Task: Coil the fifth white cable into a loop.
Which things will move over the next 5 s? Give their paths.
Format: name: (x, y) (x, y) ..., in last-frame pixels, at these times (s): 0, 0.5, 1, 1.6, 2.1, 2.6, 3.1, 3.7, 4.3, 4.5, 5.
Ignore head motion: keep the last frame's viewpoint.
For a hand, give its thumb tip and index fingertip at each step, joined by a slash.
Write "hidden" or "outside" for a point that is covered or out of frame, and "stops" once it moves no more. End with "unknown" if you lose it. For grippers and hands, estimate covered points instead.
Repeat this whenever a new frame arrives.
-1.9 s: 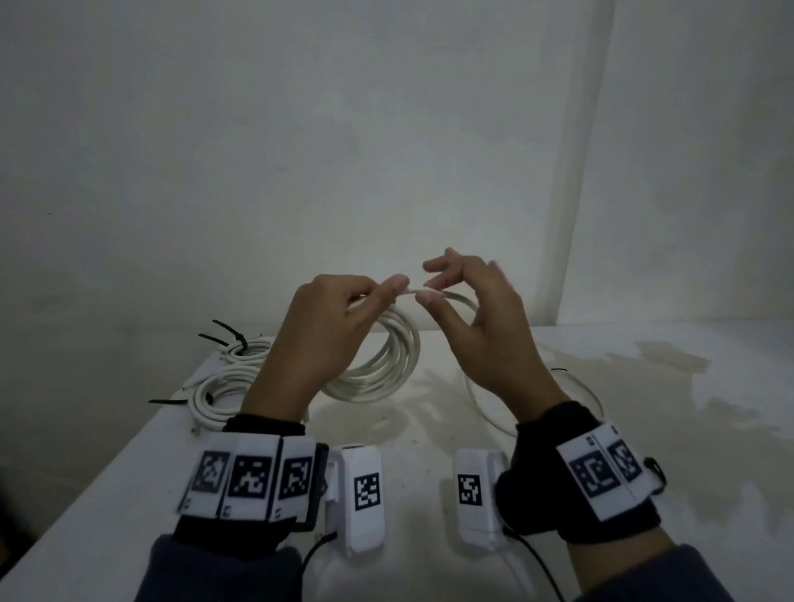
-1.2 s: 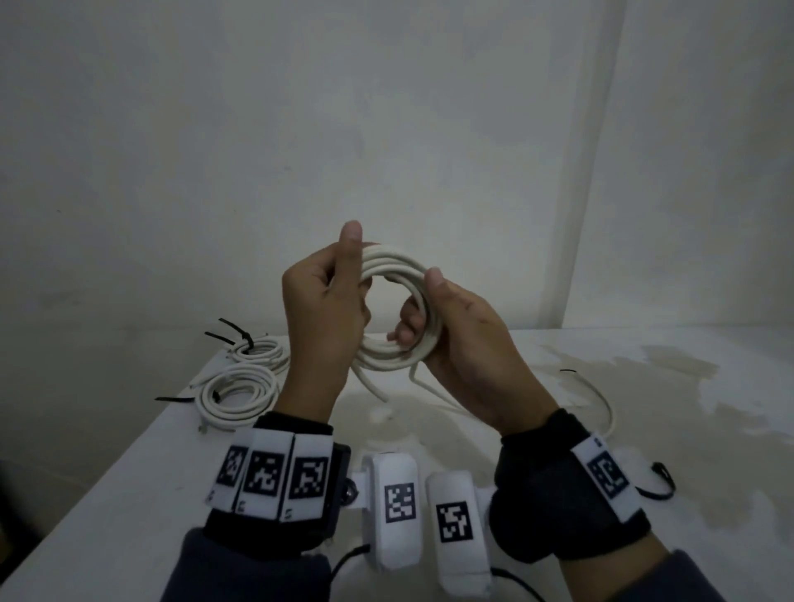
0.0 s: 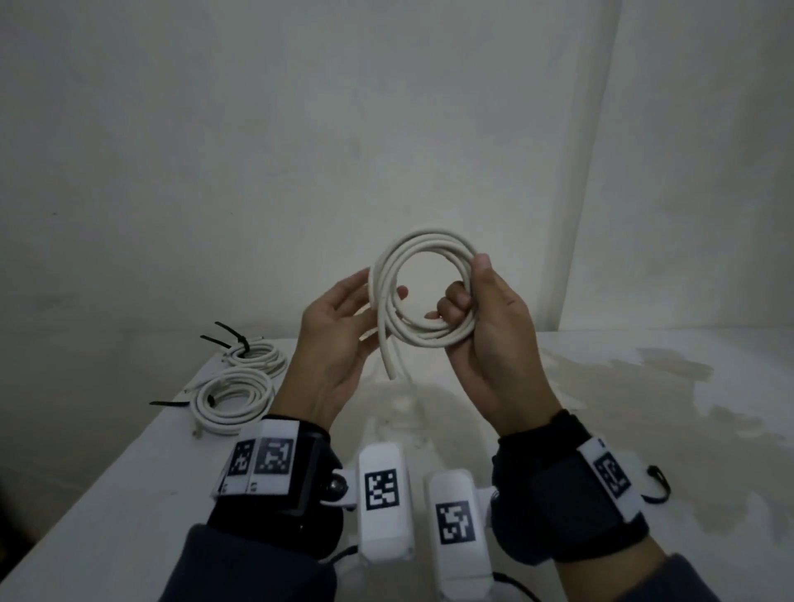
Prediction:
white cable: (424, 288) (419, 304) (400, 318) (400, 337) (400, 334) (380, 334) (377, 324) (394, 313) (427, 321) (441, 319) (502, 275)
left hand: (391, 307)/(388, 277) (393, 317)/(398, 258) (375, 252)/(405, 249) (376, 284)/(419, 266) (385, 266)/(428, 265) (385, 254)/(414, 272) (366, 217)/(388, 260) (343, 219)/(350, 290) (374, 226)/(406, 280) (388, 239)/(428, 268) (416, 305)/(423, 414)
right hand: (479, 258)/(452, 260) (467, 275)/(436, 278) (433, 277)/(397, 292) (421, 281)/(400, 303) (418, 278)/(397, 302) (438, 276)/(434, 280) (438, 262)/(433, 287) (432, 266)/(399, 268) (452, 252)/(416, 302) (467, 252)/(434, 294) (563, 236)/(517, 247)

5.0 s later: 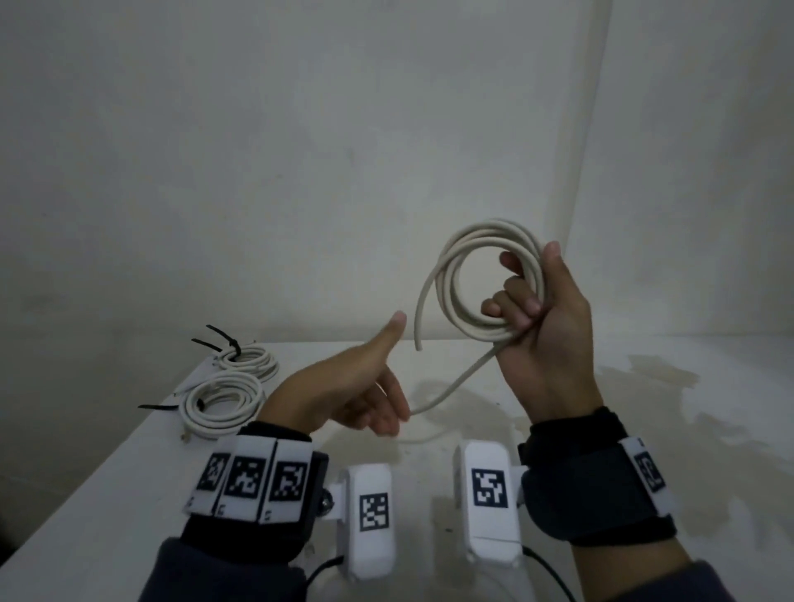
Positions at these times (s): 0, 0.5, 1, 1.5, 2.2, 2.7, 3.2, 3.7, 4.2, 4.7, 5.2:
white cable: (490, 282) (459, 287) (441, 299) (435, 301) (422, 324) (420, 323) (415, 337) (417, 343) (392, 347) (360, 342) (385, 330)
left hand: (405, 310)/(412, 419) (420, 317)/(431, 344) (414, 324)/(414, 260) (386, 283)/(403, 254) (374, 299)/(386, 296) (387, 276)/(409, 281) (383, 286)/(410, 295) (386, 285)/(425, 276) (389, 273)/(410, 283) (357, 264)/(364, 284) (354, 260)/(347, 289)
right hand: (550, 245)/(505, 255) (521, 251)/(476, 261) (496, 260)/(455, 276) (490, 260)/(448, 282) (461, 272)/(427, 302) (457, 275)/(433, 273) (449, 280)/(430, 295) (453, 295)/(446, 292) (447, 268)/(411, 277) (433, 291)/(428, 287) (405, 294)/(426, 295)

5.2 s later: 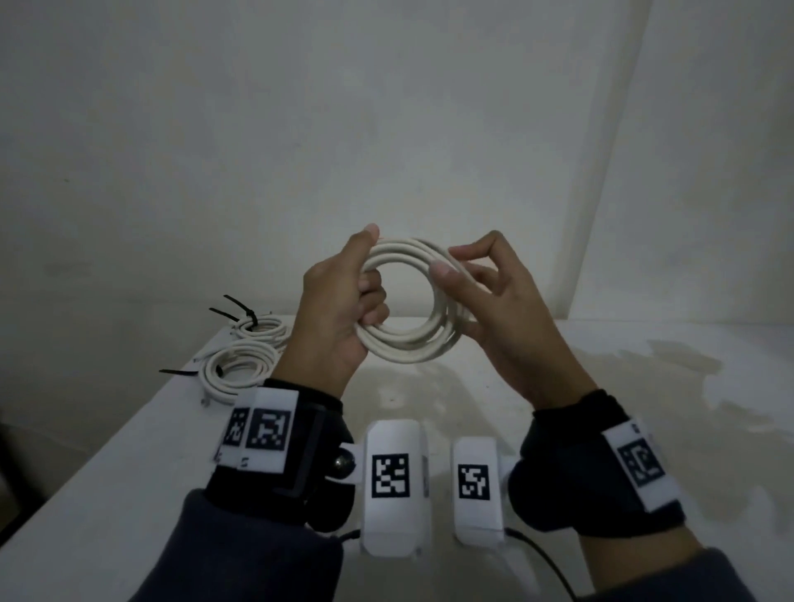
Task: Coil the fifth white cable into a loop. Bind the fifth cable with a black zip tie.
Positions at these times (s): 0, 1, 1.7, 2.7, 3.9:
white cable: (408, 300) (443, 440) (438, 439) (449, 451) (452, 465)
black zip tie: (670, 474) (670, 474) (524, 408) (456, 414) (454, 429)
left hand: (377, 228)/(369, 257) (442, 387)/(440, 408) (438, 385)/(438, 406) (423, 387)/(439, 403) (435, 379)/(443, 420)
right hand: (430, 263)/(451, 265) (471, 411)/(482, 425) (510, 350)/(510, 352) (446, 408)/(434, 397) (441, 424)/(430, 421)

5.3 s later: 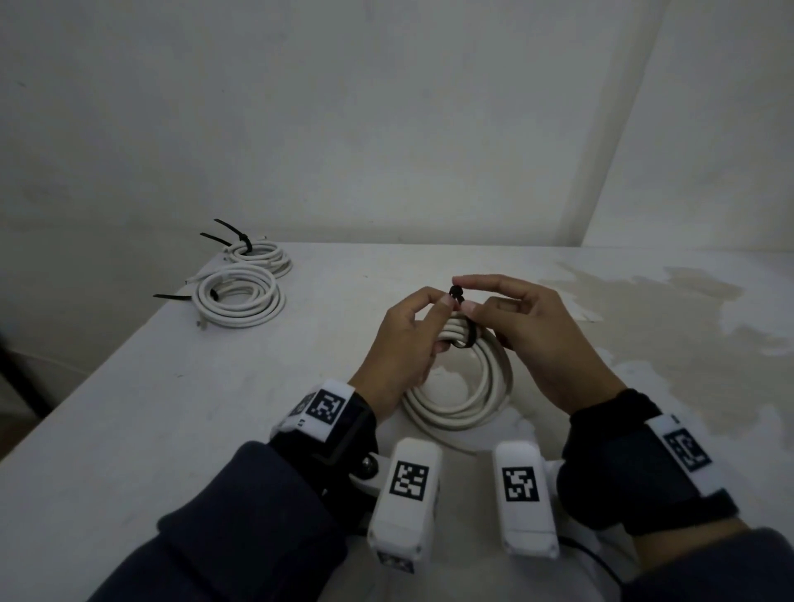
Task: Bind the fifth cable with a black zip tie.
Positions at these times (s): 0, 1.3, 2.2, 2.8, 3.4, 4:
left hand: (449, 294)/(459, 312) (452, 296)/(462, 316) (460, 298)/(471, 316) (460, 296)/(470, 318) (450, 295)/(470, 306) (470, 295)/(481, 319)
right hand: (466, 302)/(454, 282) (466, 302)/(456, 286) (469, 299)/(463, 293) (469, 289)/(463, 291) (460, 310)/(459, 301) (487, 286)/(476, 298)

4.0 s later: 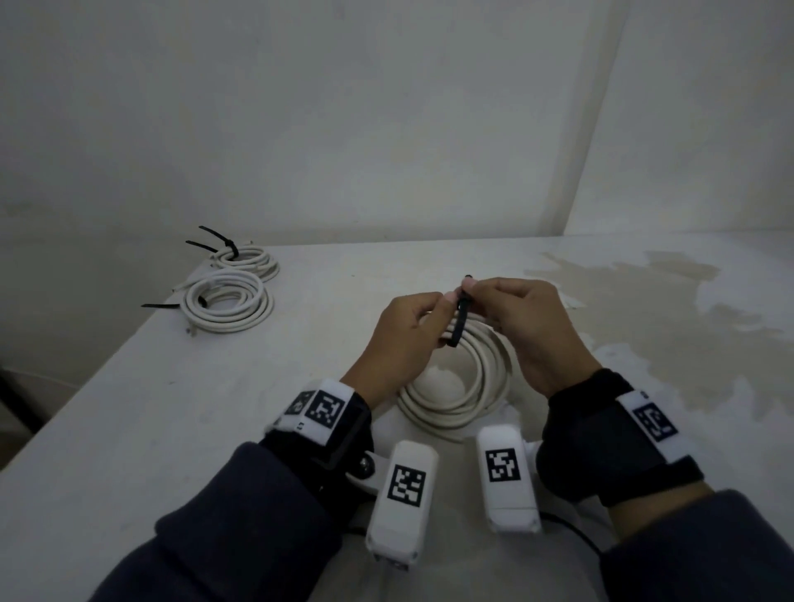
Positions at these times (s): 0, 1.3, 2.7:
white cable: (454, 371) (446, 376) (228, 277)
black zip tie: (460, 317) (450, 306) (221, 237)
left hand: (452, 288)/(465, 311) (443, 301)/(443, 321) (195, 279)/(194, 254)
right hand: (468, 279)/(458, 291) (448, 293)/(447, 298) (256, 271)/(248, 258)

